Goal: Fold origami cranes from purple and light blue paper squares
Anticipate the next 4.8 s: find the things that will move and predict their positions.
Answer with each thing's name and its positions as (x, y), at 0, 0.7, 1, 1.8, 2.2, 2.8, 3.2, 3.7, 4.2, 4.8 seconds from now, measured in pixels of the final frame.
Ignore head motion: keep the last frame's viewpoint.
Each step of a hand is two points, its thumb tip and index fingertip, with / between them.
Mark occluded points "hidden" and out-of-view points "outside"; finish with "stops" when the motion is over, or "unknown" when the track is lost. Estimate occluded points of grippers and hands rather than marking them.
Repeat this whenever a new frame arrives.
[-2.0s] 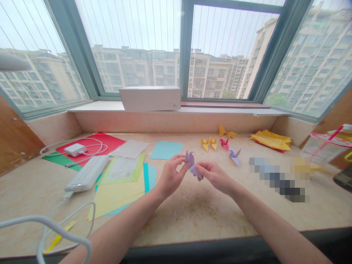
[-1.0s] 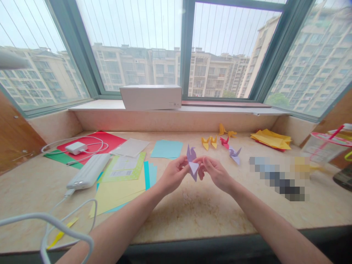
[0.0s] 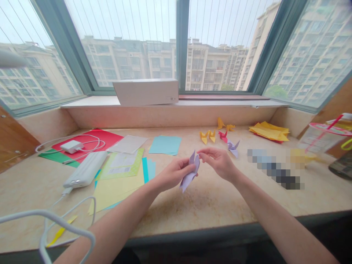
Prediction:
partly folded purple paper crane: (191, 169) (191, 165) (191, 164) (193, 155) (197, 159) (190, 151) stops
left hand: (198, 166)/(197, 172) (195, 164)/(193, 171) (196, 167)/(194, 170) (194, 162)/(195, 170) (196, 161)/(199, 171) (186, 150)/(185, 149) (189, 154)/(189, 155) (192, 158)/(192, 158) (191, 156)/(186, 145) (194, 158)/(188, 158)
right hand: (200, 155)/(197, 156) (197, 158)/(193, 154) (198, 155)/(196, 151) (208, 144)/(203, 139) (202, 150)/(200, 152) (199, 153)/(200, 153) (195, 158)/(198, 162) (193, 160)/(191, 156) (195, 158)/(195, 147) (192, 162)/(189, 160)

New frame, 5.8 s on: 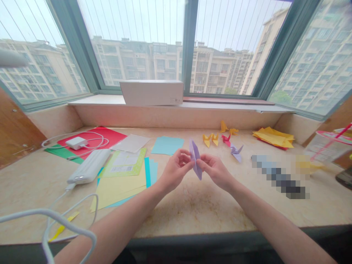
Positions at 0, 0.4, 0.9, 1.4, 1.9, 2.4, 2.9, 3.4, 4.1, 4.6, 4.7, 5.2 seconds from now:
partly folded purple paper crane: (196, 160) (196, 163) (194, 166) (196, 165) (195, 166) (195, 167) (194, 171) (194, 168) (191, 156) (192, 161) (192, 162) (196, 159)
left hand: (197, 162)/(191, 158) (193, 156)/(193, 158) (189, 153)/(188, 153) (192, 154)/(191, 154) (193, 156)/(191, 161) (187, 152)/(192, 151) (188, 152)/(187, 153) (192, 155)/(191, 158) (192, 155)/(185, 152) (191, 157)/(192, 159) (190, 156)/(193, 159) (195, 163)/(197, 152)
right hand: (197, 161)/(194, 164) (195, 166)/(195, 169) (195, 170)/(195, 173) (195, 166)/(194, 168) (194, 169)/(196, 171) (195, 172)/(195, 174) (193, 175)/(195, 176) (193, 171)/(193, 172) (200, 158)/(198, 153) (196, 166)/(192, 161) (197, 165)/(194, 161) (201, 159)/(197, 158)

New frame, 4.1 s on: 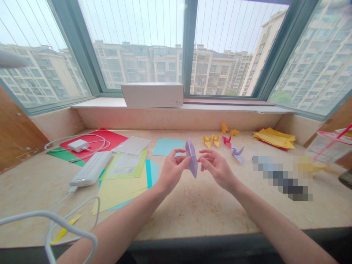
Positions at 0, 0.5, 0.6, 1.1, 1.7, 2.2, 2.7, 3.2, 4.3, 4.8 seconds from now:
left hand: (193, 157)/(186, 153) (192, 158)/(193, 161) (191, 157)/(194, 161) (197, 165)/(198, 154) (197, 163)/(196, 162) (197, 161)/(195, 158) (196, 159)/(194, 163) (196, 160)/(196, 158) (197, 162)/(194, 156) (196, 162)/(196, 164)
right hand: (201, 159)/(199, 155) (197, 168)/(194, 162) (198, 167)/(195, 163) (202, 161)/(198, 160) (201, 164)/(198, 163) (199, 162)/(202, 157) (198, 162)/(197, 155) (199, 161)/(199, 160) (203, 157)/(198, 162) (200, 161)/(196, 159)

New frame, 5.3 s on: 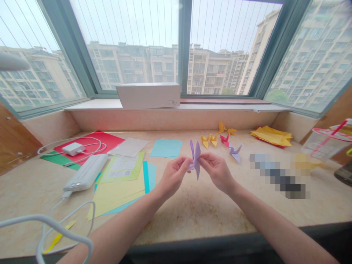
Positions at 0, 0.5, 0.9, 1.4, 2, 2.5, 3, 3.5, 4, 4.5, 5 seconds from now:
left hand: (193, 161)/(196, 165) (197, 166)/(192, 163) (198, 168)/(193, 164) (198, 169)/(193, 164) (193, 163)/(191, 155) (194, 163)/(194, 169) (191, 160)/(193, 165) (192, 160)/(188, 154) (194, 165)/(195, 164) (194, 165)/(191, 160) (193, 165)/(195, 160)
right hand: (199, 160)/(195, 159) (198, 162)/(194, 159) (198, 163)/(194, 162) (197, 164)/(198, 162) (197, 162)/(198, 150) (196, 163)/(193, 161) (197, 162)/(196, 153) (197, 163)/(197, 157) (201, 160)/(196, 163) (197, 164)/(195, 156) (195, 165)/(191, 160)

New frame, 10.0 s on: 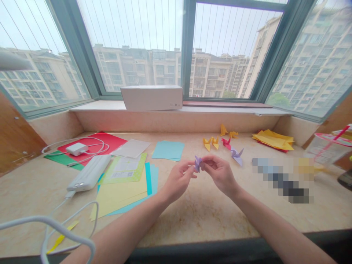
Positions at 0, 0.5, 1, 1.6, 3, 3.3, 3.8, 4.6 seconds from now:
left hand: (199, 167)/(202, 169) (200, 168)/(201, 167) (195, 161)/(200, 169) (196, 164)/(199, 167) (197, 164)/(198, 162) (201, 168)/(200, 171) (197, 166)/(198, 165) (198, 167)/(193, 160)
right hand: (201, 164)/(200, 163) (201, 165)/(199, 165) (200, 170)/(197, 169) (198, 168)/(199, 166) (200, 168)/(196, 159) (196, 172)/(198, 167) (202, 162)/(197, 161) (200, 163)/(199, 156)

